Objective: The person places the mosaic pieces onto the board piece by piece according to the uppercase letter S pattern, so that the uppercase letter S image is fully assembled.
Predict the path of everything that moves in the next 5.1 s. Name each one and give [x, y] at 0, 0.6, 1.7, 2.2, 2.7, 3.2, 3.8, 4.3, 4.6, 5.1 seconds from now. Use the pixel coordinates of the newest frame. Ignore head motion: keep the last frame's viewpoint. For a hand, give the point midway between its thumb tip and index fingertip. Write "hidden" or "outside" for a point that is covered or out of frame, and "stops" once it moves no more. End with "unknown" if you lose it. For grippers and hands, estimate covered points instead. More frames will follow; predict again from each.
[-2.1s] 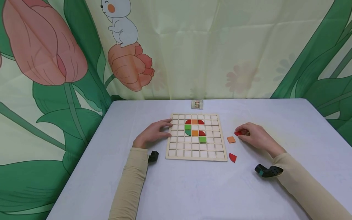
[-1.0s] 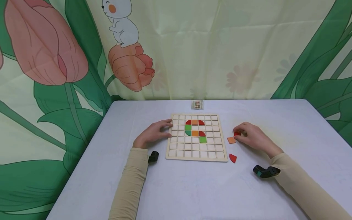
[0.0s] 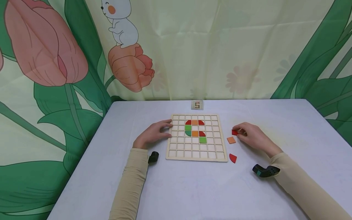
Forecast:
red quarter-circle mosaic piece: [235, 132] [236, 132] [235, 132] [235, 131] [236, 130] [216, 139] [206, 144] [207, 148] [206, 148] [204, 147]
right hand: [238, 133] [237, 134] [237, 134] [237, 132] [238, 131] [218, 141] [208, 146] [209, 150] [208, 151] [206, 148]

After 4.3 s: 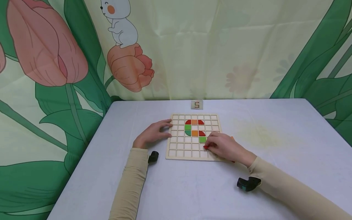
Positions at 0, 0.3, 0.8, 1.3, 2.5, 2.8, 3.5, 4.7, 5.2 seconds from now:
orange square mosaic piece: [232, 137] [232, 137] [232, 137] [232, 137] [232, 137] [232, 137] [231, 140] [230, 139] [224, 135]
right hand: [209, 149] [208, 151] [205, 148] [203, 148] [238, 137] [239, 139] [231, 140] [230, 141] [225, 137]

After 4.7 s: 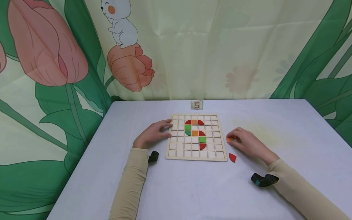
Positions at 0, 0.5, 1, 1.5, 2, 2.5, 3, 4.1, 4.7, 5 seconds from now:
orange square mosaic piece: [229, 139] [224, 136] [214, 136] [203, 141] [198, 144] [195, 145] stops
right hand: [230, 141] [224, 137] [213, 138] [203, 143] [199, 145] [196, 148] [196, 148] [209, 140] [238, 145] [238, 149]

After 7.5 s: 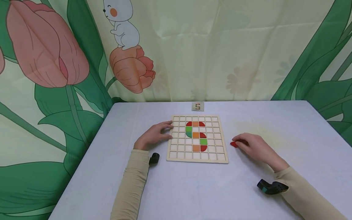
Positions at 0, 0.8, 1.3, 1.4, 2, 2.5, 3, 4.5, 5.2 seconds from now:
red quarter-circle mosaic piece: [234, 144] [233, 146] [232, 147] [232, 146] [233, 145] [234, 145] [235, 146] [189, 146] [189, 148]
right hand: [238, 143] [237, 147] [235, 147] [235, 147] [237, 146] [239, 144] [236, 148] [189, 147] [190, 149]

